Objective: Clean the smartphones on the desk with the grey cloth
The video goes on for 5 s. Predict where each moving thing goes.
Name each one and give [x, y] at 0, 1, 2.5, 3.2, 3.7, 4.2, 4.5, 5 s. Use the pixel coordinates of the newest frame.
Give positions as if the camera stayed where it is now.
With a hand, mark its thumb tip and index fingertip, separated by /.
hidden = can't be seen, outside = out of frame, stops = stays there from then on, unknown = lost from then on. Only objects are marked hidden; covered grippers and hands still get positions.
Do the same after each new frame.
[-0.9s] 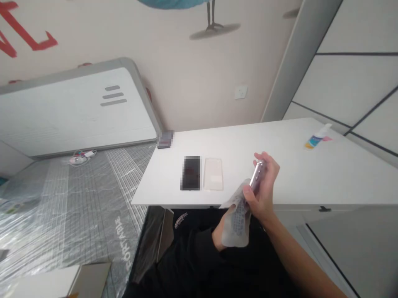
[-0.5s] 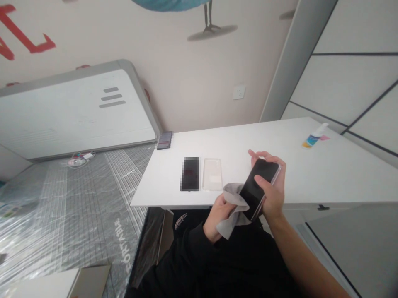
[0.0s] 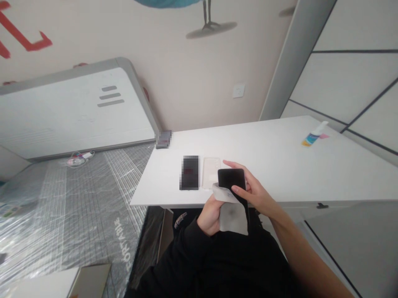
black smartphone with pinkish edges: [233, 187] [244, 187] [250, 186] [249, 185] [234, 189] stops
grey cloth: [231, 212] [242, 215] [245, 218] [246, 219] [238, 212] [239, 214] stops
left hand: [236, 194]/[236, 190] [247, 197]/[254, 203] [256, 212]/[258, 215] [255, 212]/[255, 217] [240, 196]/[241, 198] [236, 194]/[239, 196] [245, 202]/[243, 201] [240, 197]/[243, 197]
right hand: [231, 184]/[227, 163] [241, 176]/[240, 163] [251, 169]/[254, 160] [248, 171]/[249, 162] [232, 189]/[226, 182] [238, 185]/[226, 182] [238, 185]/[228, 183] [238, 185]/[230, 182]

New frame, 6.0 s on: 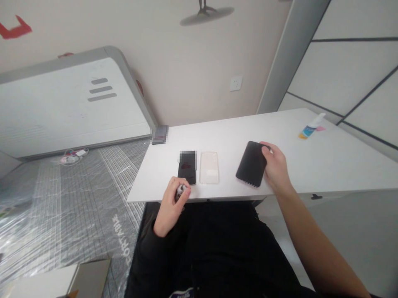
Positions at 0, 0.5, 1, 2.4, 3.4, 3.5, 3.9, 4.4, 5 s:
black smartphone with pinkish edges: [252, 164] [212, 160] [211, 168] [212, 168] [209, 165] [209, 165] [210, 165] [210, 167] [208, 169]
grey cloth: [182, 191] [196, 183] [196, 183] [196, 186] [195, 186] [195, 187] [193, 187] [190, 190] [171, 183]
left hand: [187, 189]/[190, 191] [204, 186]/[198, 173] [205, 185]/[199, 173] [206, 188]/[200, 175] [204, 186]/[198, 181] [204, 186]/[198, 181] [204, 187]/[198, 182] [198, 184]/[197, 188] [175, 179]/[174, 169]
right hand: [260, 147]/[259, 144] [213, 146]/[212, 143] [211, 155]/[208, 154] [216, 149]/[214, 152] [211, 184]/[216, 149] [210, 184]/[216, 150] [212, 187]/[216, 153] [211, 179]/[209, 163] [210, 170]/[207, 164]

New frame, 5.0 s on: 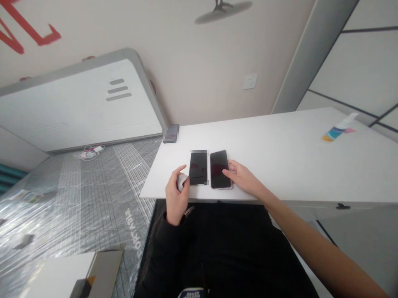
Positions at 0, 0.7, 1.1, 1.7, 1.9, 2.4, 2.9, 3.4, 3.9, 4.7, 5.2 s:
black smartphone with pinkish edges: [220, 170] [216, 169] [219, 160] stops
grey cloth: [182, 181] [185, 186] [206, 199] [228, 199] [227, 199] [216, 179] [221, 178] [222, 171] [215, 169] [214, 171] [220, 184]
left hand: [186, 178]/[186, 168] [185, 182]/[192, 169] [196, 190]/[205, 167] [215, 194]/[215, 204] [204, 189]/[205, 186] [199, 185]/[203, 180] [213, 191]/[217, 177] [209, 187]/[210, 172] [207, 187]/[209, 170] [206, 185]/[204, 168] [203, 187]/[211, 173]
right hand: [222, 170]/[218, 165] [221, 170]/[220, 160] [206, 193]/[203, 187] [228, 181]/[231, 186] [228, 171]/[226, 174] [215, 176]/[211, 169] [217, 175]/[210, 164] [215, 172]/[209, 160] [212, 171]/[206, 161] [209, 170]/[206, 157] [222, 203]/[214, 184]

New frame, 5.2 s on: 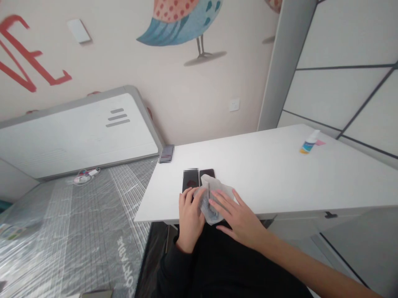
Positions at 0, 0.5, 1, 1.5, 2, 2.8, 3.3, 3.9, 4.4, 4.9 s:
grey cloth: [215, 200] [238, 212] [249, 188] [245, 184] stops
small spray bottle with colourful label: [309, 143] [309, 143] [309, 143] [309, 143] [309, 143] [267, 173] [260, 176] [256, 176] [310, 141] [305, 142]
left hand: [199, 205]/[205, 190] [218, 207]/[224, 206] [234, 177]/[235, 166] [241, 192]/[238, 174] [230, 186]/[234, 167] [190, 189]/[187, 176] [190, 189]/[187, 178] [190, 190]/[188, 179] [192, 191]/[187, 180] [188, 187]/[184, 179]
right hand: [218, 220]/[208, 201] [257, 196]/[249, 206] [252, 173]/[249, 168] [248, 185]/[243, 174] [295, 132]/[303, 124] [255, 175]/[245, 160] [259, 177]/[249, 172] [256, 178]/[247, 174] [298, 136]/[303, 135] [269, 165]/[264, 155]

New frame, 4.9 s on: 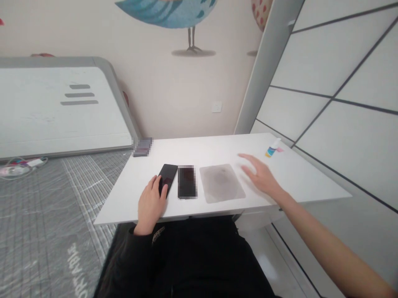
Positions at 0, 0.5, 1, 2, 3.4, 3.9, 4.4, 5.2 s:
smartphone with white back: [166, 180] [164, 181] [172, 189] [194, 211] [211, 178] [208, 216] [202, 207] [205, 181]
grey cloth: [221, 183] [220, 184] [223, 182] [198, 194] [192, 214] [214, 202] [203, 192] [197, 209]
right hand: [243, 167]/[240, 158] [226, 173]/[228, 168] [229, 165]/[229, 172] [192, 199]/[189, 175] [191, 210]/[183, 185] [220, 186]/[216, 188] [204, 185]/[195, 176] [192, 210]/[184, 185]

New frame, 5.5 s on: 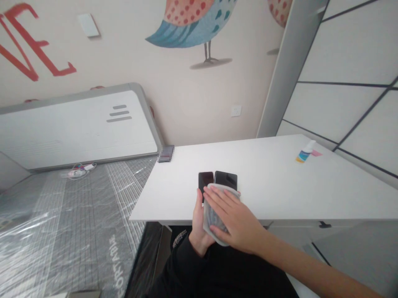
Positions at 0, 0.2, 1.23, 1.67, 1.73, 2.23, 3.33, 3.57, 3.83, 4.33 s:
smartphone with white back: [226, 185] [221, 221] [214, 176] [209, 186] [216, 189] [221, 183] [205, 198] [214, 211] [228, 230] [217, 208]
grey cloth: [217, 215] [217, 195] [213, 200] [217, 213] [223, 202] [218, 219] [221, 213] [232, 200] [222, 210] [201, 231]
left hand: [202, 189]/[224, 188] [203, 190]/[223, 186] [197, 189]/[217, 181] [208, 188]/[221, 183] [215, 192]/[223, 185] [211, 194]/[225, 183] [211, 205]/[213, 184] [222, 215]/[224, 199] [235, 227]/[232, 210] [220, 195]/[220, 181]
right hand: [210, 219]/[203, 192] [212, 203]/[209, 179] [210, 204]/[208, 177] [215, 217]/[215, 193] [220, 209]/[222, 185] [218, 212]/[207, 186] [227, 202]/[213, 193] [233, 193]/[214, 193] unknown

